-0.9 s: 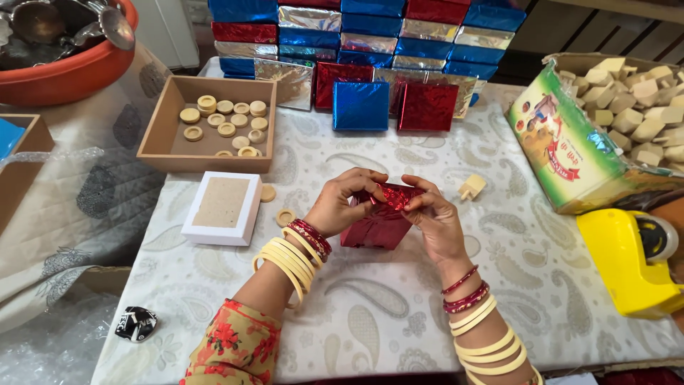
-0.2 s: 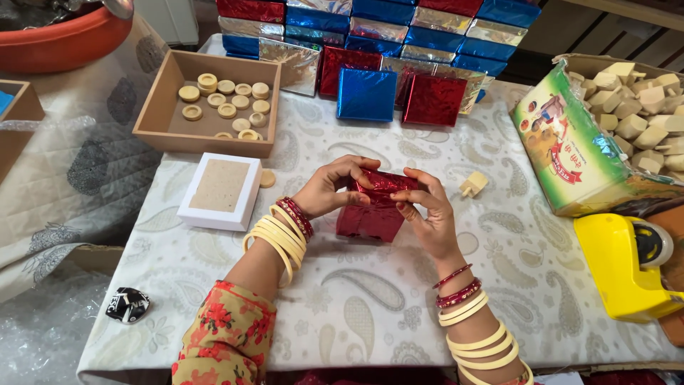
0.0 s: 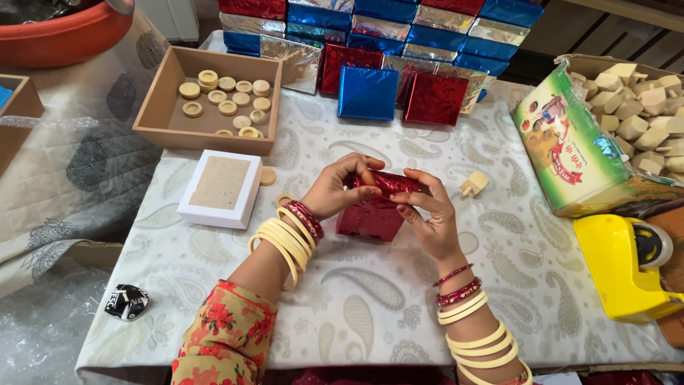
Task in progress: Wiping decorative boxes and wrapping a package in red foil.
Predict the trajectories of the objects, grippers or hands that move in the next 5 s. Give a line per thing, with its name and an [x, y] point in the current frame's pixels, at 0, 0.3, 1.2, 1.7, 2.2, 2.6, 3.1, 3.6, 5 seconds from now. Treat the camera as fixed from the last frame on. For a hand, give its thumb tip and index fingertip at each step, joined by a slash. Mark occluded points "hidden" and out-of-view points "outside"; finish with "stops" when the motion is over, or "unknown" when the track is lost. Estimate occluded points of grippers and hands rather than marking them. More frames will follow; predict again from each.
red foil-wrapped box: [375, 206] [374, 203] [375, 204] [378, 209] [378, 206] [374, 201] [367, 199] [371, 199] [376, 190]
left hand: [375, 191]/[369, 182] [373, 192]/[374, 158] [376, 194]/[374, 172] [382, 200]/[375, 177] [379, 190]/[369, 175] [372, 188]/[365, 164] [362, 186]/[356, 172] [361, 187]/[354, 171] [374, 182]/[357, 170]
right hand: [397, 208]/[394, 198] [405, 214]/[404, 192] [397, 202]/[418, 161] [396, 207]/[400, 190] [398, 202]/[397, 199] [441, 207]/[437, 194] [665, 283]/[676, 287] [667, 279]/[669, 280] [476, 213]/[478, 208]

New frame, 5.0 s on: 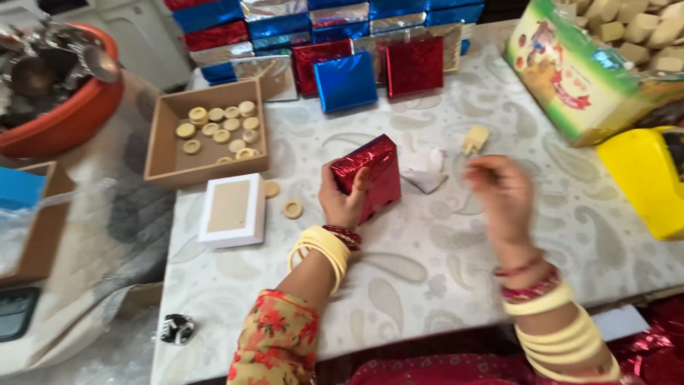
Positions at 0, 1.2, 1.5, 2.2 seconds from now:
red foil-wrapped box: [369, 178] [367, 180] [370, 157] [364, 179]
left hand: [363, 170]/[345, 163] [353, 176]/[339, 163] [324, 173]/[312, 143] [312, 165]/[316, 144]
right hand: [475, 174]/[476, 168] [381, 180]/[380, 156] [369, 176]/[390, 150] [409, 146]/[395, 131]

